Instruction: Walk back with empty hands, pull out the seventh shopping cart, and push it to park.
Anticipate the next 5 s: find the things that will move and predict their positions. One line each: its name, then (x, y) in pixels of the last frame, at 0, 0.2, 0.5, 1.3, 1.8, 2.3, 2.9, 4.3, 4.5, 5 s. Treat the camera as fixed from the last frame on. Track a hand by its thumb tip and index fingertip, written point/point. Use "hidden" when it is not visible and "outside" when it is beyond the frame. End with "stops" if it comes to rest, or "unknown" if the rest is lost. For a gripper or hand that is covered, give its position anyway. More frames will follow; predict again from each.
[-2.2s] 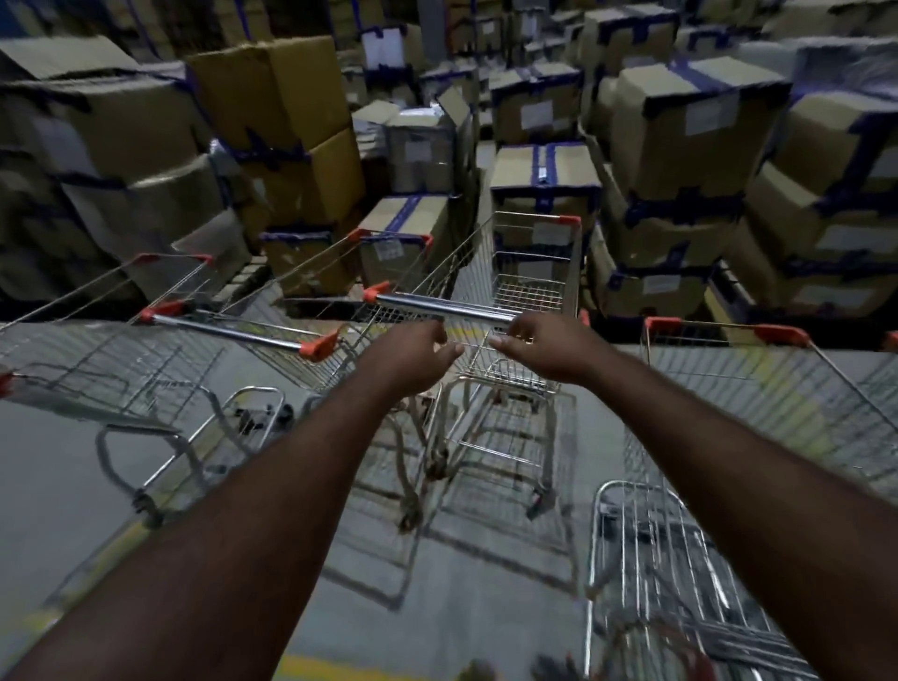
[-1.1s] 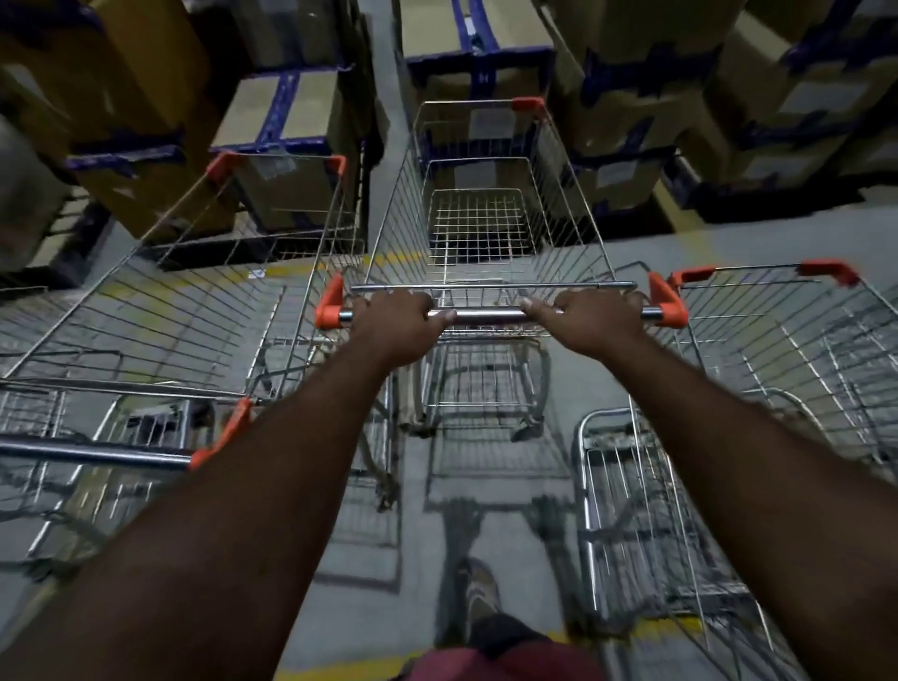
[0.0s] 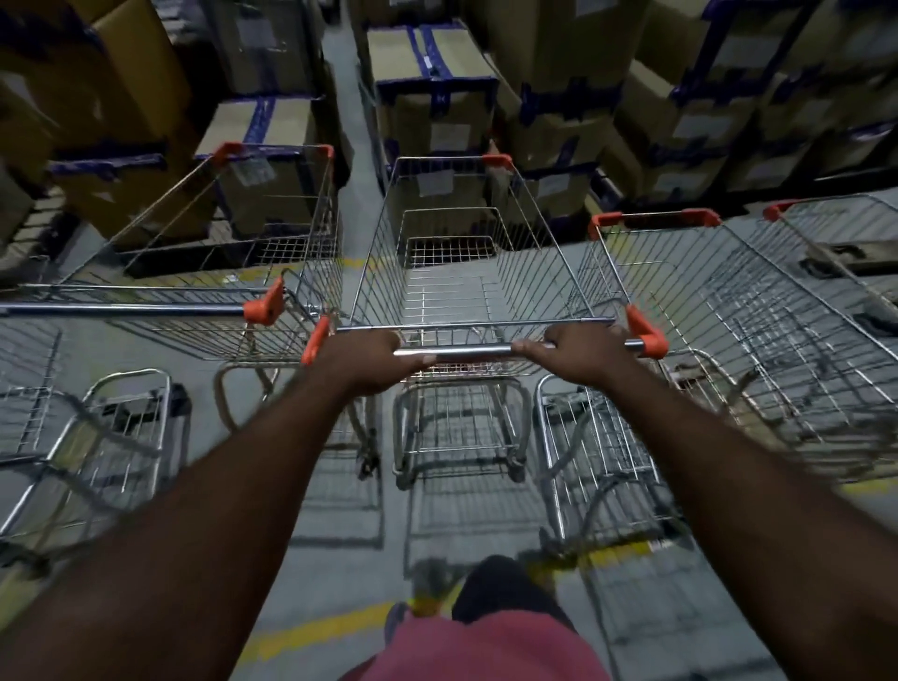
wire shopping cart with one orange front corner: (460, 288) (465, 307) (480, 331) (479, 379) (482, 402) (480, 413) (470, 401) (465, 383) (467, 381) (480, 357)
left hand: (437, 353)/(398, 356) (442, 383)/(395, 383) (445, 430)/(400, 428) (460, 543)/(404, 558) (480, 621)/(426, 625) (479, 673)/(414, 657) (474, 662)/(412, 656) (469, 659)/(408, 631) (448, 644)/(409, 629) (419, 582)/(401, 567)
right hand: (512, 338)/(545, 354) (520, 365)/(549, 377) (532, 416)/(557, 405) (568, 522)/(595, 498) (597, 589)/(621, 558) (605, 636)/(630, 590) (598, 619)/(622, 573) (599, 632)/(619, 589) (595, 633)/(620, 593) (535, 562)/(569, 531)

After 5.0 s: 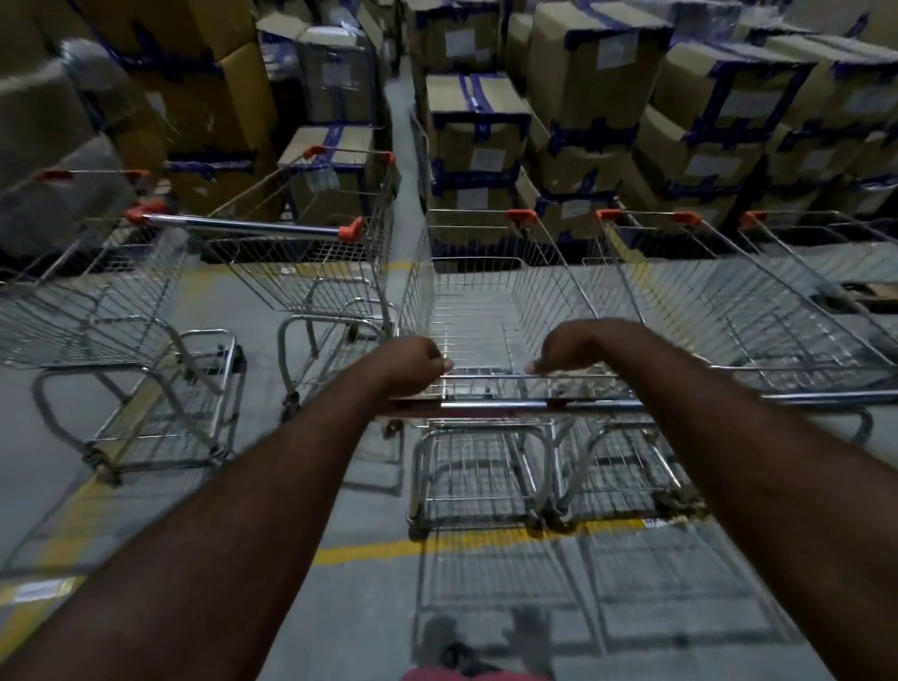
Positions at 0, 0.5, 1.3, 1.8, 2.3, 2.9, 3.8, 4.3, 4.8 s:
wire shopping cart with chrome handle and orange corners: (309, 232) (309, 232) (309, 232) (314, 227) (319, 220) (298, 244) (290, 284) (288, 304) (284, 308)
left hand: (450, 361)/(437, 368) (357, 273)/(350, 284) (178, 206)/(179, 211) (206, 220)/(198, 225) (226, 213)/(218, 223) (200, 253)/(186, 267) (175, 319)/(153, 337) (155, 359)/(134, 373) (144, 368)/(132, 376)
right hand: (524, 371)/(550, 371) (372, 288)/(398, 291) (210, 218)/(239, 209) (256, 216)/(284, 224) (274, 212)/(304, 228) (258, 245)/(310, 267) (242, 313)/(301, 327) (236, 347)/(298, 354) (228, 353)/(289, 365)

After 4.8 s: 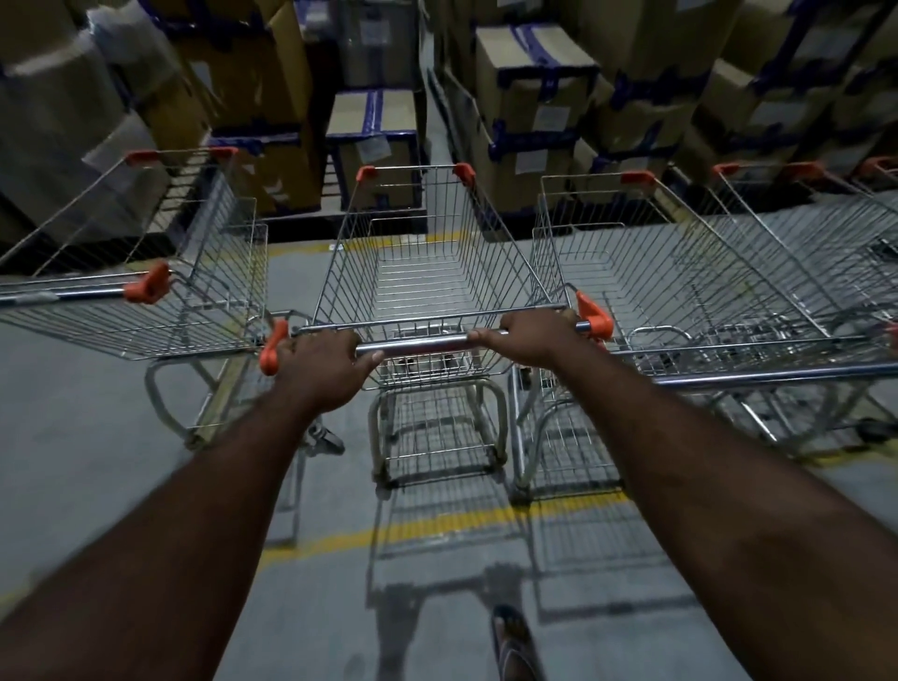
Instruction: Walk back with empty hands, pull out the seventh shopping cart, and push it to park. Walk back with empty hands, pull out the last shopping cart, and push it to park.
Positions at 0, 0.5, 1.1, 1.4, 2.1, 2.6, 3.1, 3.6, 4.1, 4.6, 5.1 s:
wire shopping cart with chrome handle and orange corners: (428, 284) (402, 284) (418, 303) (423, 309) (421, 313) stops
left hand: (381, 349)/(357, 358) (328, 351)/(311, 346) (351, 382)/(327, 380) (356, 395)/(332, 395) (355, 405)/(332, 404) (360, 414)/(334, 418) (363, 421)/(336, 424) (355, 424)/(329, 423) (356, 424)/(330, 422) (361, 420)/(333, 425) (358, 401)/(335, 414)
right hand: (469, 329)/(502, 339) (418, 333)/(456, 341) (446, 367)/(485, 372) (451, 381)/(491, 383) (451, 390)/(494, 398) (458, 393)/(497, 393) (460, 396)/(502, 398) (455, 401)/(494, 399) (457, 402)/(498, 400) (455, 403)/(496, 401) (454, 403)/(485, 411)

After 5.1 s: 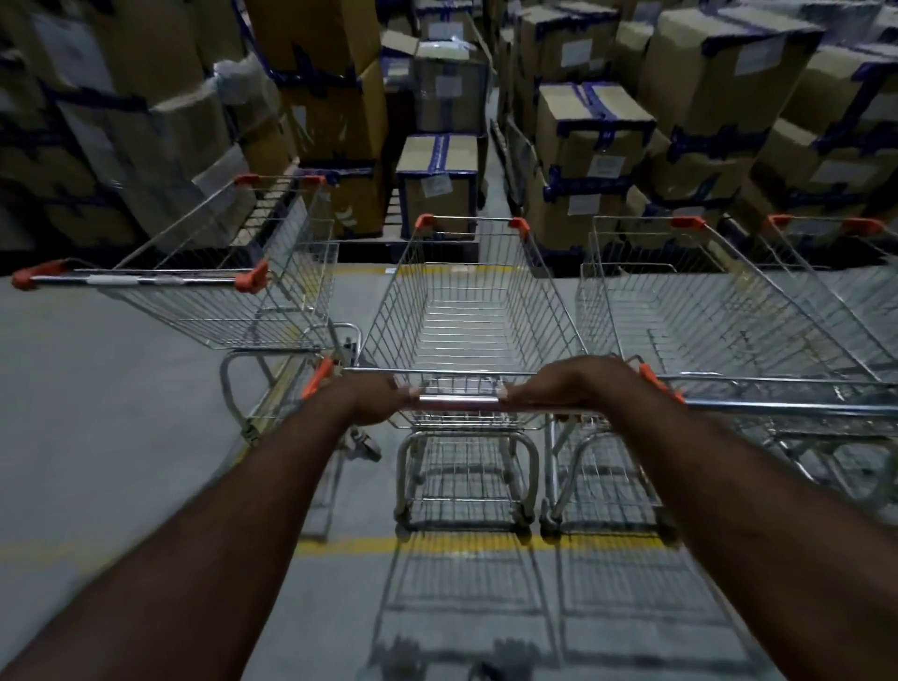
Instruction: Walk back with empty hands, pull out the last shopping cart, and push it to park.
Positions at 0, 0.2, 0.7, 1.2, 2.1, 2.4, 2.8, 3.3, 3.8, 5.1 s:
wire shopping cart with chrome handle and orange corners: (470, 334) (492, 320) stops
wire shopping cart with white-labelled handle: (236, 267) (236, 267) (236, 267) (236, 267) (249, 260) (249, 247) (250, 237) (245, 245) (263, 268) (226, 325)
left hand: (419, 384)/(396, 396) (419, 375)/(395, 399) (325, 336)/(321, 347) (122, 300)/(125, 313) (126, 274)/(126, 272) (137, 252)/(135, 261) (149, 239)/(148, 245) (149, 251)/(142, 263) (156, 289)/(144, 300) (59, 395)/(42, 403)
right hand: (502, 395)/(528, 409) (461, 374)/(491, 379) (355, 356)/(387, 358) (153, 304)/(188, 304) (156, 275)/(202, 288) (174, 254)/(216, 260) (193, 240)/(224, 248) (189, 247)/(227, 258) (194, 283)/(243, 289) (124, 381)/(199, 398)

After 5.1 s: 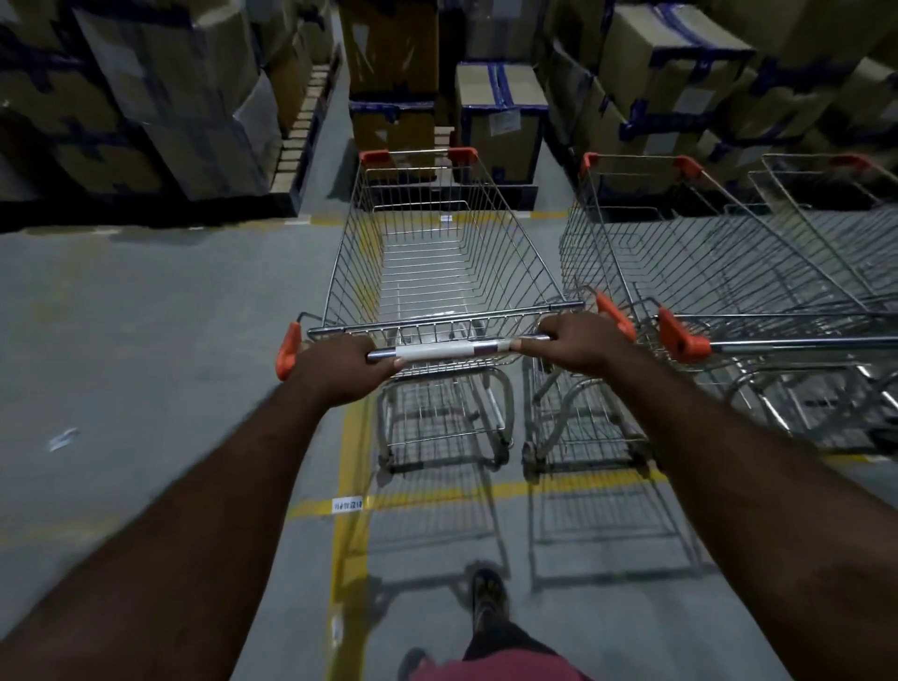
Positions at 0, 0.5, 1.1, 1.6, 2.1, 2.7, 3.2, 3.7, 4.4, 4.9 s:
wire shopping cart with white-labelled handle: (428, 278) (454, 317) (494, 342) (483, 330) (472, 312) (459, 302) (457, 301) (453, 297) stops
left hand: (404, 357)/(370, 366) (421, 395)/(378, 415) (428, 423)/(392, 411) (415, 405)/(381, 396) (405, 382)/(375, 375) (404, 370)/(373, 368) (403, 369)/(376, 363) (410, 361)/(401, 357) (413, 360)/(402, 358) (415, 360)/(410, 369)
right hand: (511, 337)/(540, 352) (529, 382)/(551, 373) (550, 405)/(555, 397) (537, 397)/(548, 390) (519, 379)/(536, 377) (517, 365)/(533, 358) (512, 365)/(527, 356) (475, 361)/(488, 368) stops

